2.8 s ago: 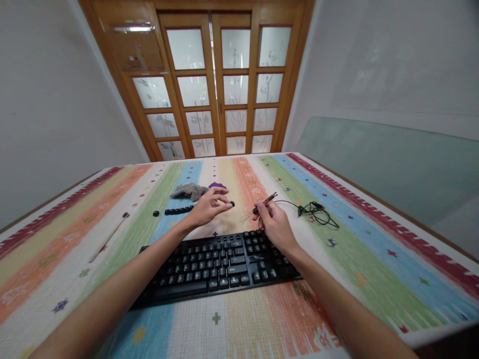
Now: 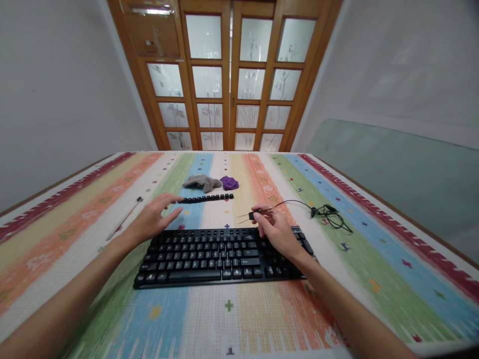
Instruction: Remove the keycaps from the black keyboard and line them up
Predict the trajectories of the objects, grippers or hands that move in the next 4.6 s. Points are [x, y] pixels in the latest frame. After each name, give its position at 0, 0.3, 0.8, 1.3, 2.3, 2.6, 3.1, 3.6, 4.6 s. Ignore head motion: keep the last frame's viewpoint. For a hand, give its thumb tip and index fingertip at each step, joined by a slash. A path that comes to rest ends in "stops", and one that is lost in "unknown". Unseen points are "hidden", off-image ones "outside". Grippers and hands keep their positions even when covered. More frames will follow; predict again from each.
wire keycap puller: [256, 214] [230, 219] [175, 219] [169, 218] [154, 215] [156, 215] [160, 210] [166, 206] [173, 206]
left hand: [181, 210]/[183, 203] [162, 222]/[162, 227] [165, 229]/[164, 236] [163, 229]/[164, 237] [157, 239]/[163, 239] [158, 238]/[164, 238] [166, 233]/[165, 238] [161, 227]/[161, 232] [164, 229]/[167, 226]
right hand: [255, 213]/[252, 212] [229, 221]/[225, 217] [165, 230]/[167, 229] [158, 225]/[160, 229] [145, 224]/[155, 228] [147, 223]/[154, 229] [153, 219]/[156, 229] [156, 212]/[162, 223] [167, 208]/[168, 214]

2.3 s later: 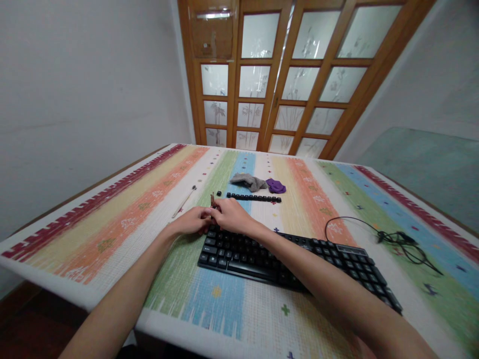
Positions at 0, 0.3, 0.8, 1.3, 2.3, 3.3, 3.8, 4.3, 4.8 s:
wire keycap puller: [213, 203] [214, 204] [218, 201] [223, 198] [231, 199] [240, 204] [237, 209] [231, 211] [214, 224]
black keycap: hidden hidden hidden [218, 215] [221, 215] [217, 199] stops
left hand: [211, 225]/[215, 227] [212, 225]/[216, 226] [221, 222]/[217, 226] [218, 216]/[214, 220] [221, 218]/[220, 216] [217, 201]/[216, 200] [216, 199]/[217, 199] [216, 199]/[217, 198] [219, 202]/[217, 198]
right hand: [207, 210]/[212, 216] [208, 210]/[211, 216] [212, 207]/[213, 216] [214, 202]/[218, 213] [226, 200]/[226, 205] [235, 204]/[235, 210] [231, 213]/[232, 217] [223, 218]/[224, 222] [209, 231]/[213, 231]

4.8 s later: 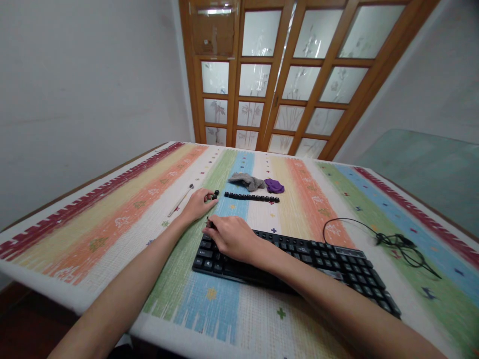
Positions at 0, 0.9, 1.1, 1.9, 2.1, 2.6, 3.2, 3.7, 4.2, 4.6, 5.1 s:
wire keycap puller: [210, 223] [229, 196] [231, 195] [234, 197] [233, 198] [233, 200] [235, 201] [233, 199] [236, 202] [237, 204] [236, 207]
black keycap: hidden [219, 217] [220, 212] [225, 210] [223, 211] [220, 213] [220, 202] stops
left hand: [216, 201]/[214, 197] [213, 200]/[213, 193] [212, 203]/[215, 198] [225, 215]/[222, 211] [224, 216]/[220, 213] [219, 217]/[217, 213] [217, 205]/[218, 203] [217, 202]/[219, 200] stops
right hand: [205, 231]/[209, 231] [223, 198]/[223, 206] [226, 197]/[225, 202] [231, 201]/[227, 204] [230, 202]/[226, 205] [229, 204]/[226, 206] [229, 204]/[227, 206] [228, 203]/[226, 206] [231, 205]/[229, 207] [231, 206]/[230, 210] [230, 211]/[228, 216]

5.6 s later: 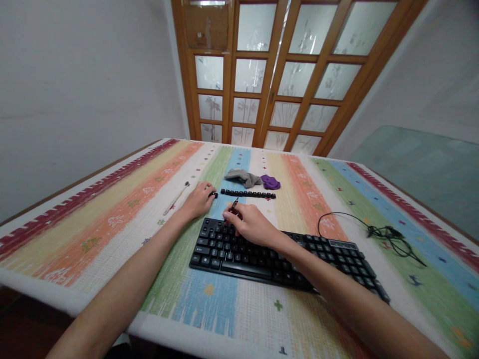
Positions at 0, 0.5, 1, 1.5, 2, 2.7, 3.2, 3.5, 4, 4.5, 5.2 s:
wire keycap puller: [231, 209] [215, 219] [220, 207] [225, 202] [236, 192] [238, 193] [236, 197] [240, 196] [242, 203] [244, 205] [240, 214]
black keycap: hidden hidden hidden hidden [224, 208] [225, 208] [223, 204] [220, 196] [220, 196] [221, 196] hidden
left hand: [213, 196]/[217, 194] [217, 198]/[219, 194] [216, 197]/[218, 196] [216, 198]/[219, 194] [215, 207]/[222, 200] [224, 213]/[224, 209] [221, 208]/[221, 206] [218, 199]/[218, 196] [219, 198]/[219, 197] [218, 198]/[220, 197] [221, 209]/[226, 211]
right hand: [224, 214]/[225, 221] [209, 228]/[215, 229] [214, 213]/[218, 222] [221, 204]/[219, 215] [231, 192]/[229, 200] [233, 194]/[231, 201] [231, 199]/[230, 203] [234, 198]/[234, 204] [236, 206]/[234, 212] [239, 209]/[237, 214] [232, 218]/[229, 223]

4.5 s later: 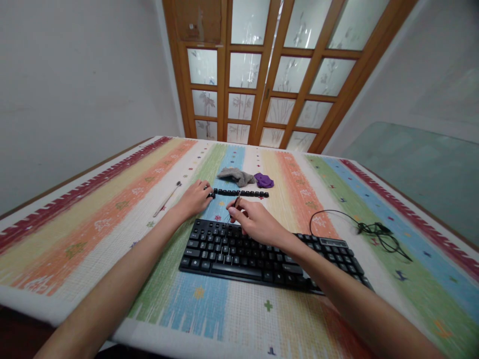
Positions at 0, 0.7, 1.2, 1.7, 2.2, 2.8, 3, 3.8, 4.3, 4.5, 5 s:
wire keycap puller: [235, 205] [231, 214] [213, 206] [231, 193] [237, 190] [236, 194] [236, 193] [239, 189] [238, 191] stops
black keycap: hidden hidden hidden [220, 217] [224, 212] [224, 212] [222, 210] [218, 196] stops
left hand: [211, 198]/[212, 197] [213, 209]/[218, 211] [214, 214]/[215, 218] [214, 210]/[220, 211] [225, 220]/[226, 207] [223, 216]/[223, 211] [220, 214]/[220, 211] [217, 199]/[218, 197] stops
right hand: [230, 210]/[228, 215] [223, 219]/[221, 224] [208, 217]/[211, 225] [224, 198]/[224, 209] [230, 198]/[231, 205] [229, 200]/[228, 205] [229, 199]/[230, 207] [231, 197]/[232, 204] [229, 198]/[230, 205] stops

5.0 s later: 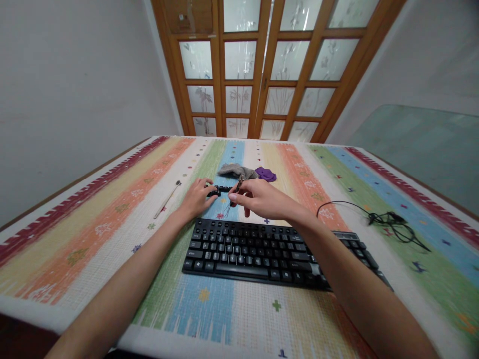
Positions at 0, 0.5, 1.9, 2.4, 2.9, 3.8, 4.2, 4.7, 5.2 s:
wire keycap puller: [237, 189] [237, 189] [244, 207] [241, 208] [224, 222] [230, 203] [238, 200] [258, 207] [274, 222]
black keycap: hidden hidden hidden hidden hidden hidden hidden [242, 226] [254, 228]
left hand: [215, 196]/[217, 193] [215, 196]/[218, 194] [223, 216]/[216, 219] [223, 216]/[214, 222] [222, 216]/[214, 222] [223, 216]/[215, 221] [225, 215]/[217, 223] [237, 228]/[243, 213] [247, 241]/[249, 225]
right hand: [227, 198]/[230, 205] [228, 199]/[230, 205] [229, 220]/[233, 226] [228, 221]/[233, 227] [218, 233]/[225, 237] [223, 208]/[228, 219] [230, 204]/[231, 213] [252, 210]/[246, 212] [271, 225]/[259, 223]

